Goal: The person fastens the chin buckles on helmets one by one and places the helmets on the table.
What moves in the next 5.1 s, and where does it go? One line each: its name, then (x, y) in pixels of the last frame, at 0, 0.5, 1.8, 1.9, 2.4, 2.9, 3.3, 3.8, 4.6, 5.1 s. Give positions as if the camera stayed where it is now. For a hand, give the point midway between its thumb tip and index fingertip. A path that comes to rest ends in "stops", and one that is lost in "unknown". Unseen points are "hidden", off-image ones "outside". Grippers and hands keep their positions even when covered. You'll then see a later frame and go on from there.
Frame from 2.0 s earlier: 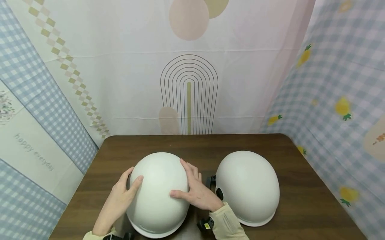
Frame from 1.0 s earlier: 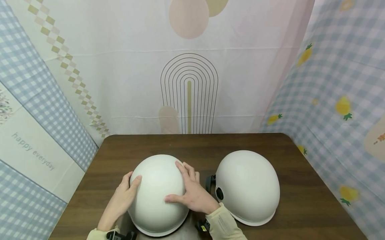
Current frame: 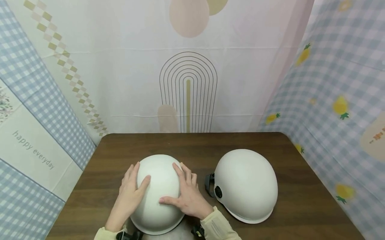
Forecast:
left hand: (146, 168) (152, 168) (239, 170) (242, 169) (241, 166) unknown
right hand: (168, 180) (182, 176) (272, 168) (271, 168) (271, 171) (270, 173) (270, 173) (271, 172) (274, 168) (274, 169)

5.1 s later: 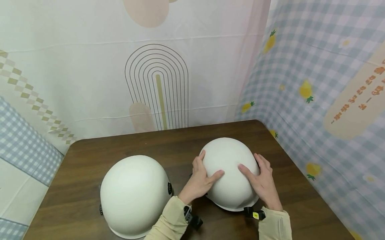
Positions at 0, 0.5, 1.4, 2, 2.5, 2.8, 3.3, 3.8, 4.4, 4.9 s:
right hand: (250, 159) (251, 158) (249, 156) (249, 156) (250, 154) (251, 153) (250, 154) (248, 154) (256, 151) (254, 153)

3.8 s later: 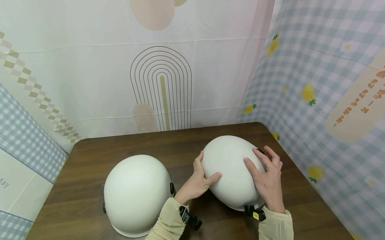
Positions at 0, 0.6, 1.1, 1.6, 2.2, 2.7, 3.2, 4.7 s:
right hand: (250, 155) (258, 152) (256, 154) (255, 155) (251, 156) (255, 153) (261, 153) (256, 152)

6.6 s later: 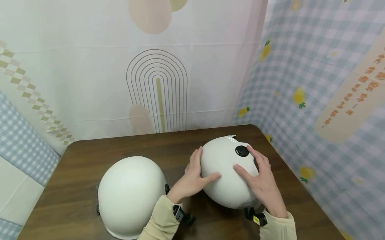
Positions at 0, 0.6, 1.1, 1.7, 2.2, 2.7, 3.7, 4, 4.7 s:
white helmet: (230, 172) (228, 173) (226, 173) (225, 175) (222, 176) (221, 176) stops
left hand: (212, 159) (245, 160) (244, 160) (242, 160) (239, 161) (236, 161) (223, 161) (225, 158) (216, 157)
right hand: (243, 155) (249, 154) (249, 154) (247, 164) (239, 177) (235, 184) (233, 180) stops

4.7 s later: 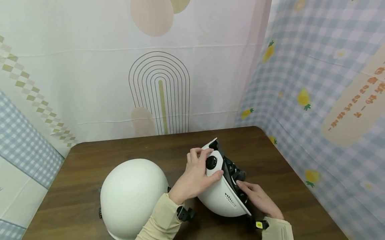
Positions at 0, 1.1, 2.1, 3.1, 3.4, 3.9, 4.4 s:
left hand: (218, 160) (210, 166) (206, 168) (200, 176) (198, 177) (200, 180) (200, 183)
right hand: (238, 181) (247, 175) (247, 170) (249, 167) (248, 167) (252, 166) (251, 166)

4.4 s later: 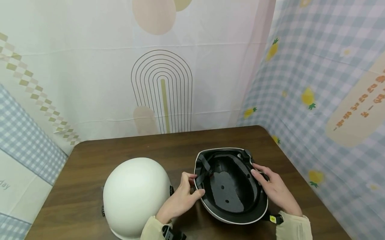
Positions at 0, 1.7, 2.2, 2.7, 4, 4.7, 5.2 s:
left hand: (202, 182) (217, 180) (215, 181) (213, 179) (208, 176) (216, 176) (218, 173)

